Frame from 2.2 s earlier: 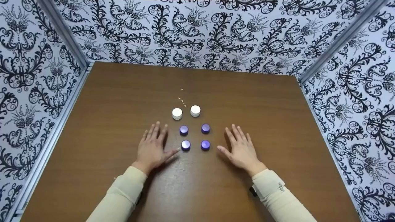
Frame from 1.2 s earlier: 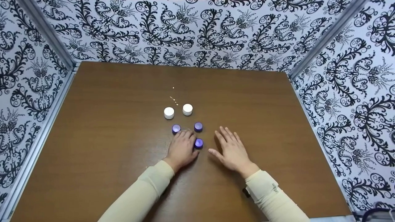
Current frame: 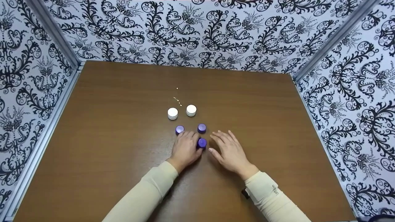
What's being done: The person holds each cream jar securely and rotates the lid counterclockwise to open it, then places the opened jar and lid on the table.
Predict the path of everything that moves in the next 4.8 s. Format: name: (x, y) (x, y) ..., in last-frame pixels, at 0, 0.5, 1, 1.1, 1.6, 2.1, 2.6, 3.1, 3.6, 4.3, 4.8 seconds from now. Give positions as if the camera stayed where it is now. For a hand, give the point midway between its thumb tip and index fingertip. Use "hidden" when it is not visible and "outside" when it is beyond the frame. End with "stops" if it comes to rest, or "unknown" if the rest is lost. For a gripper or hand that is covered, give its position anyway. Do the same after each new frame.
left hand: (201, 145) (202, 145) (203, 147) (203, 147) (204, 150) stops

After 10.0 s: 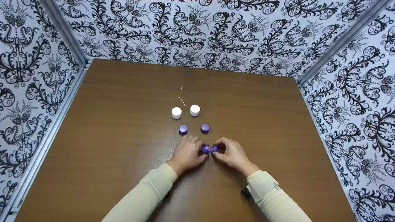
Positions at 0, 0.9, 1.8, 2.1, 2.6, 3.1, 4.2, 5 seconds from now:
left hand: (205, 152) (206, 152) (208, 151) (210, 152) (211, 153) (208, 152) (207, 152) (203, 132)

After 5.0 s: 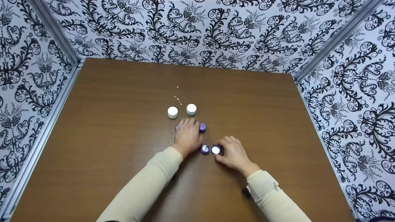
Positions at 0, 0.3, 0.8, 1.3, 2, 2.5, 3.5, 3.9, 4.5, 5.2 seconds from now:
purple cream jar: (202, 129) (202, 129) (202, 129) (203, 128) (203, 129) (204, 130) (202, 135) stops
purple jar lid: (202, 126) (202, 126) (202, 126) (203, 126) (203, 127) (205, 128) (204, 134) (205, 134) (206, 135) (207, 136)
left hand: (200, 132) (201, 130) (201, 130) (201, 130) (202, 130) (204, 131) (203, 138) (203, 138) stops
right hand: (217, 152) (217, 151) (217, 152) (216, 151) (216, 152) (216, 152) (214, 141) (207, 136) (209, 138) (209, 139)

